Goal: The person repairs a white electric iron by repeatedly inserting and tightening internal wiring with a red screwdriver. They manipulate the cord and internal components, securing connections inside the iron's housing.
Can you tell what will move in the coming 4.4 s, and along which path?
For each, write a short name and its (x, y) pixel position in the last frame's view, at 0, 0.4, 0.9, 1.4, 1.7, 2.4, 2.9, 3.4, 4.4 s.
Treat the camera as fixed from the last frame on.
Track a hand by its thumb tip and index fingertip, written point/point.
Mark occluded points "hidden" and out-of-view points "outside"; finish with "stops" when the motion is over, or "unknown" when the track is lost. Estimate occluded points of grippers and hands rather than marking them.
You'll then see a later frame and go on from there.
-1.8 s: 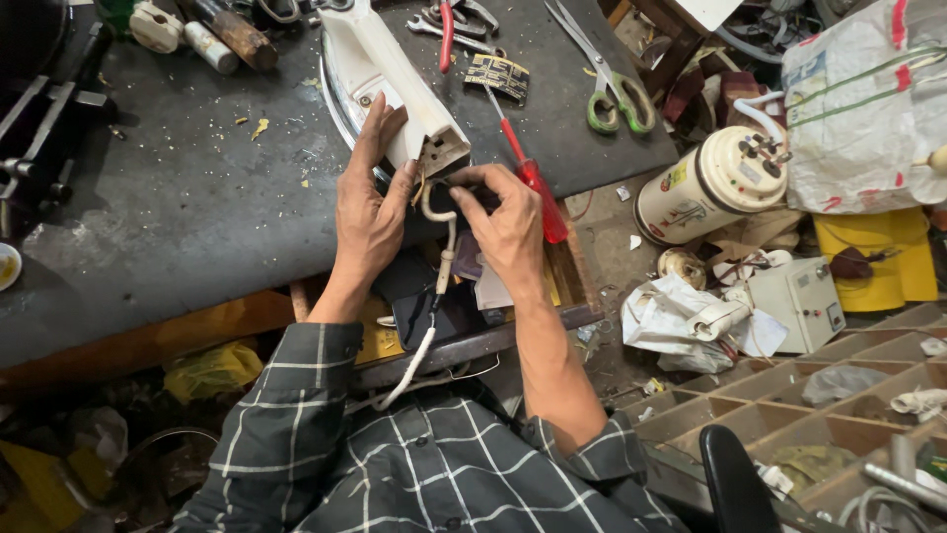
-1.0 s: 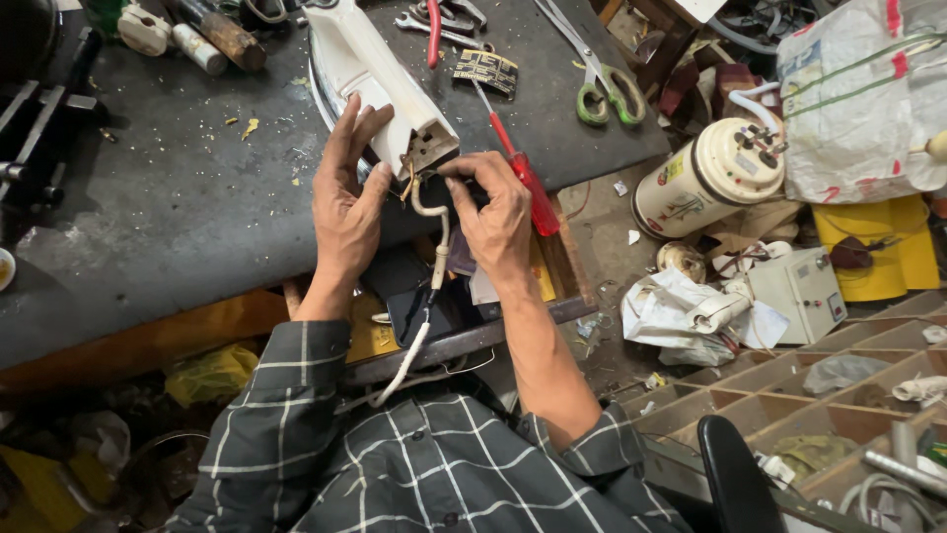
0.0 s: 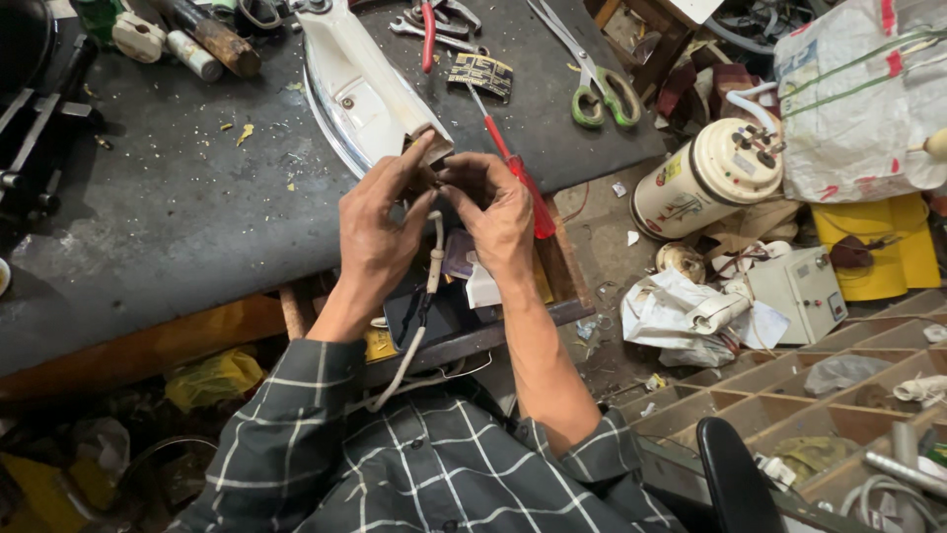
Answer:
white electric iron: (364, 86) (363, 87) (363, 86) (362, 88) (363, 87) (362, 90) (367, 93) (371, 100) (395, 122)
left hand: (433, 198)/(430, 133) (434, 190)/(424, 121) (427, 192)/(420, 125) (417, 190)/(403, 122) (405, 201)/(377, 132) (404, 199)/(369, 128) (409, 164)/(343, 98) (410, 163)/(341, 91) (417, 178)/(351, 109)
right hand: (442, 188)/(448, 162) (446, 190)/(452, 155) (444, 188)/(451, 158) (440, 188)/(448, 157) (440, 189)/(445, 163) (425, 155)/(438, 116) (414, 144)/(431, 90) (443, 146)/(456, 101) (536, 279)/(531, 263)

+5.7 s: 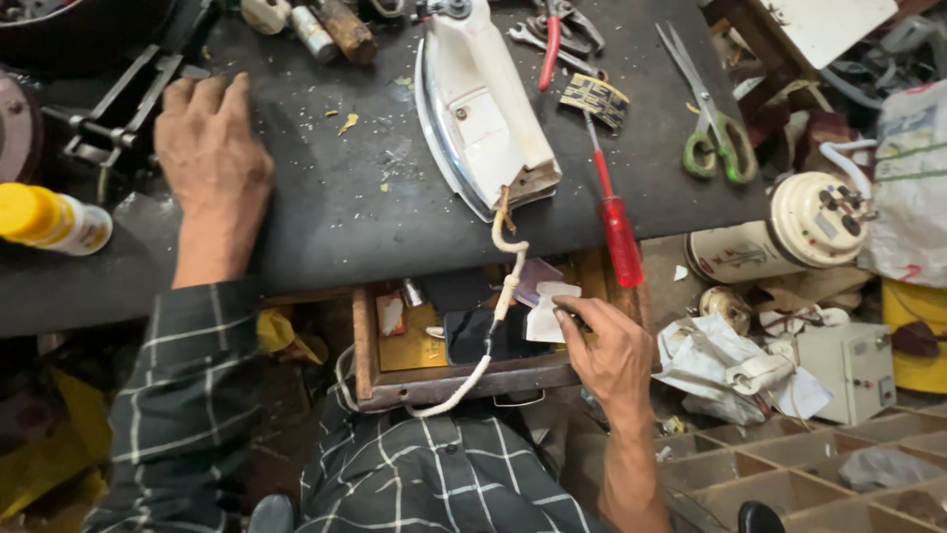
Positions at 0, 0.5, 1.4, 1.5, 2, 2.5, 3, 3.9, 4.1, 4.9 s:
left hand: (235, 120)/(240, 77) (202, 116)/(224, 93) (488, 301)/(492, 232) (491, 291)/(494, 230) (509, 190)/(545, 130) (519, 185)/(515, 117) (519, 187)/(514, 112) (515, 185)/(501, 108) (517, 184)/(503, 106) (517, 164)/(492, 73)
right hand: (559, 312)/(562, 298) (558, 307)/(559, 294) (492, 309)/(496, 286) (501, 297)/(509, 278) (543, 195)/(554, 182) (533, 194)/(552, 169) (534, 189)/(548, 172) (531, 177)/(531, 163) (530, 174)/(533, 162) (517, 153)/(529, 140)

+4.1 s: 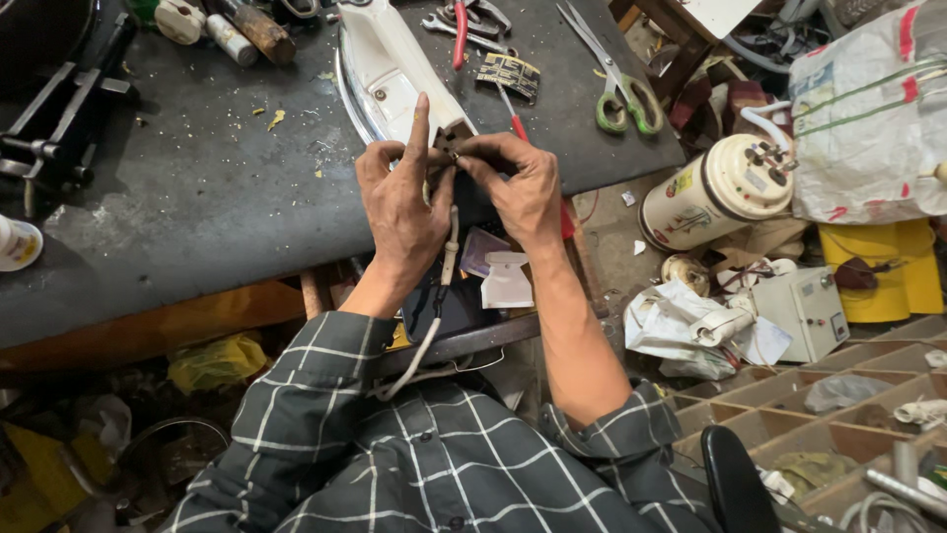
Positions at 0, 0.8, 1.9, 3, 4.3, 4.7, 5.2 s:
white electric iron: (395, 80) (396, 75) (396, 76) (402, 85) (406, 96) stops
white power cord: (448, 262) (449, 263) (451, 263) (452, 263) (448, 261) (447, 265) (427, 242)
left hand: (451, 170)/(419, 92) (445, 148)/(401, 61) (440, 141)/(393, 38) (436, 147)/(407, 47) (415, 157)/(362, 72) (438, 189)/(349, 124) (429, 165)/(344, 111)
right hand: (462, 159)/(463, 148) (446, 140)/(455, 126) (444, 136)/(456, 120) (434, 133)/(447, 113) (427, 136)/(443, 125) (423, 129)/(438, 115) (420, 120)/(437, 105)

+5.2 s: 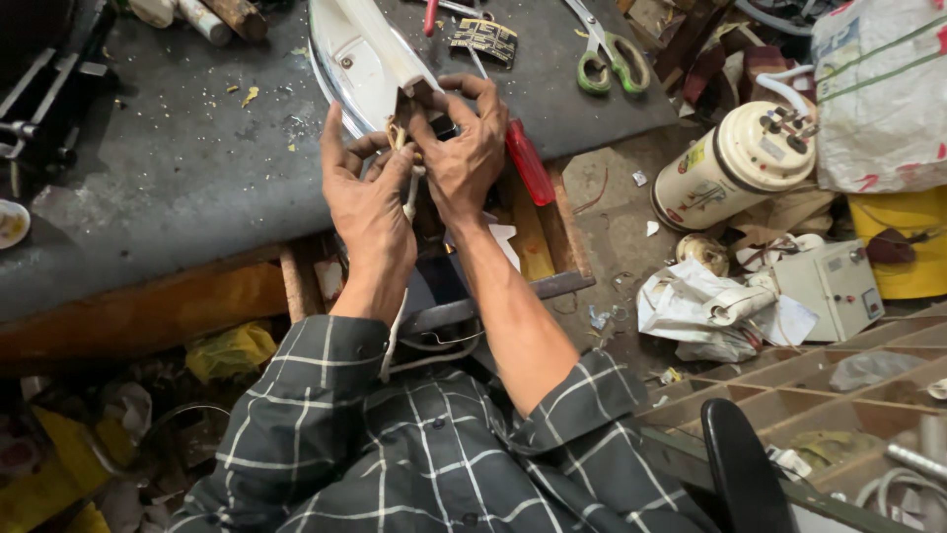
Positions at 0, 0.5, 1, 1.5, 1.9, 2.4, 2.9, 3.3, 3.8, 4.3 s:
white electric iron: (368, 55) (368, 51) (369, 54) (369, 53) (372, 57) (378, 60) (378, 63) (386, 80) stops
white power cord: (410, 215) (407, 222) (416, 214) (414, 231) (418, 231) (422, 230) (432, 235) (425, 239) stops
red screwdriver: (516, 139) (516, 139) (516, 139) (516, 139) (516, 139) (516, 139) (516, 139) (516, 139) (490, 99) (514, 192)
left hand: (413, 139)/(327, 88) (402, 129)/(339, 83) (412, 171)/(358, 89) (413, 122)/(390, 52) (419, 128)/(387, 58) (436, 110)/(364, 34) (427, 112)/(369, 46) (411, 122)/(362, 56) (405, 123)/(359, 55) (406, 129)/(358, 60)
right hand: (400, 91)/(416, 75) (400, 100)/(421, 87) (399, 118)/(426, 96) (412, 120)/(430, 98) (415, 124)/(433, 106) (423, 128)/(437, 106) (447, 126)/(451, 108) (470, 158)/(468, 132) (493, 165)/(498, 124) (528, 237)/(531, 187)

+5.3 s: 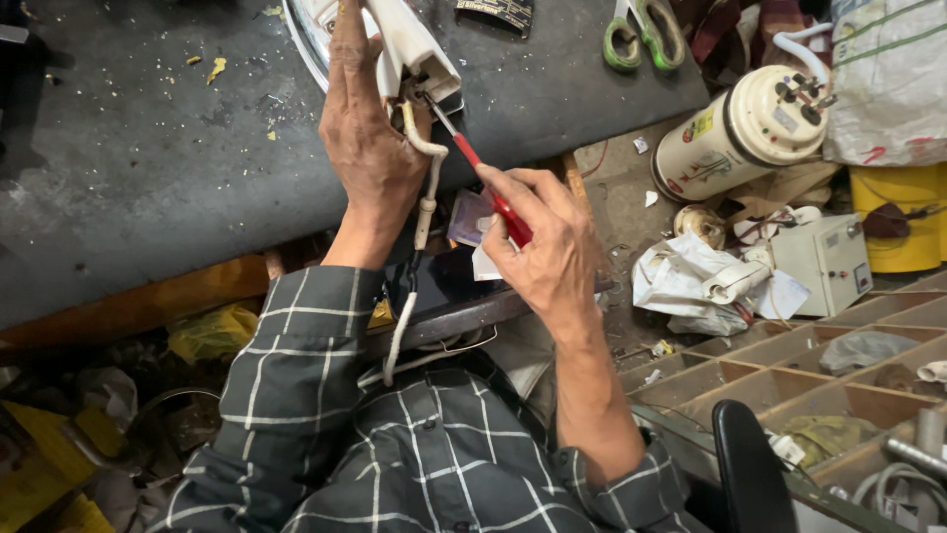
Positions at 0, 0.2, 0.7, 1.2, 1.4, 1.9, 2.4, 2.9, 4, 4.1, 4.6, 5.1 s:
white electric iron: (382, 38) (378, 36) (376, 34) (374, 33) (373, 33) (372, 34) (371, 34) (369, 33) (362, 40) (362, 41) (351, 29) (339, 13)
white power cord: (425, 221) (420, 221) (419, 218) (418, 216) (417, 215) (416, 215) (415, 215) (419, 217) (412, 220) (412, 221) (409, 224) (406, 227)
red screwdriver: (491, 184) (492, 178) (507, 155) (511, 138) (515, 131) (516, 125) (514, 127) (512, 131) (503, 150) (507, 152) (502, 161) (499, 157)
left hand: (409, 88)/(349, 11) (408, 84)/(346, 13) (403, 81)/(346, 14) (396, 86)/(344, 11) (394, 86)/(341, 8) (394, 86)/(341, 11) (393, 85)/(338, 11) (397, 90)/(334, 13) (383, 96)/(326, 26) (379, 103)/(322, 26) (382, 85)/(302, 18) (371, 91)/(300, 17)
right hand: (498, 219)/(485, 164) (502, 213)/(485, 158) (524, 184)/(495, 140) (530, 165)/(496, 131) (538, 158)/(502, 125) (540, 150)/(501, 120) (539, 152)/(500, 117) (530, 156)/(493, 118) (518, 171)/(501, 131) (515, 171)/(509, 133) (506, 198)/(509, 164) (496, 196)/(496, 165)

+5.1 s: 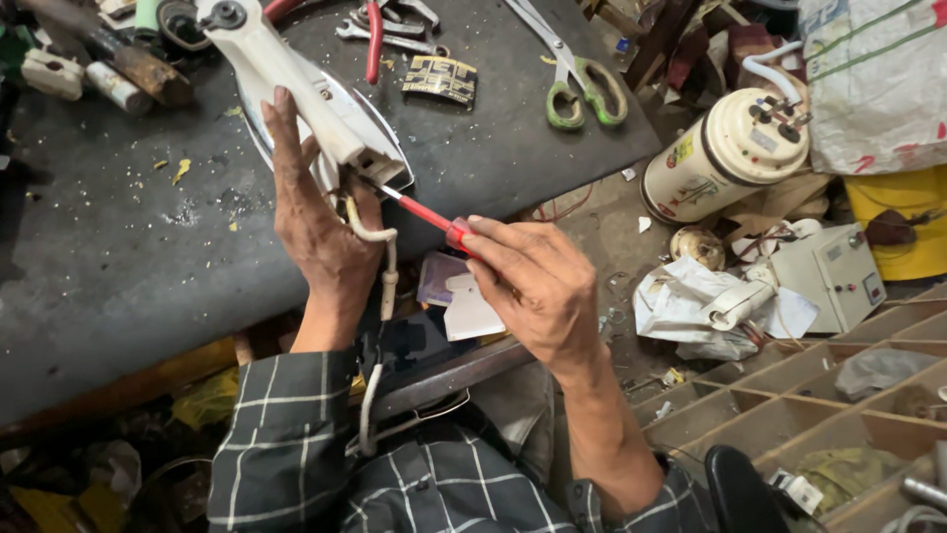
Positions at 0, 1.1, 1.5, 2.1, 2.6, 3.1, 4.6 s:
white electric iron: (311, 107) (319, 110) (324, 114) (324, 122) (326, 130) (325, 139) (330, 148)
red screwdriver: (460, 234) (442, 240) (441, 239) (440, 233) stops
left hand: (348, 169)/(273, 116) (353, 169)/(275, 121) (352, 170)/(268, 126) (351, 171)/(277, 128) (342, 182)/(278, 133) (362, 163)/(250, 119) (333, 178)/(317, 140)
right hand: (473, 257)/(469, 230) (452, 265)/(450, 233) (449, 264)/(447, 235) (448, 263)/(448, 230) (451, 259)/(450, 229) (450, 254)/(449, 223) (443, 257)/(443, 224)

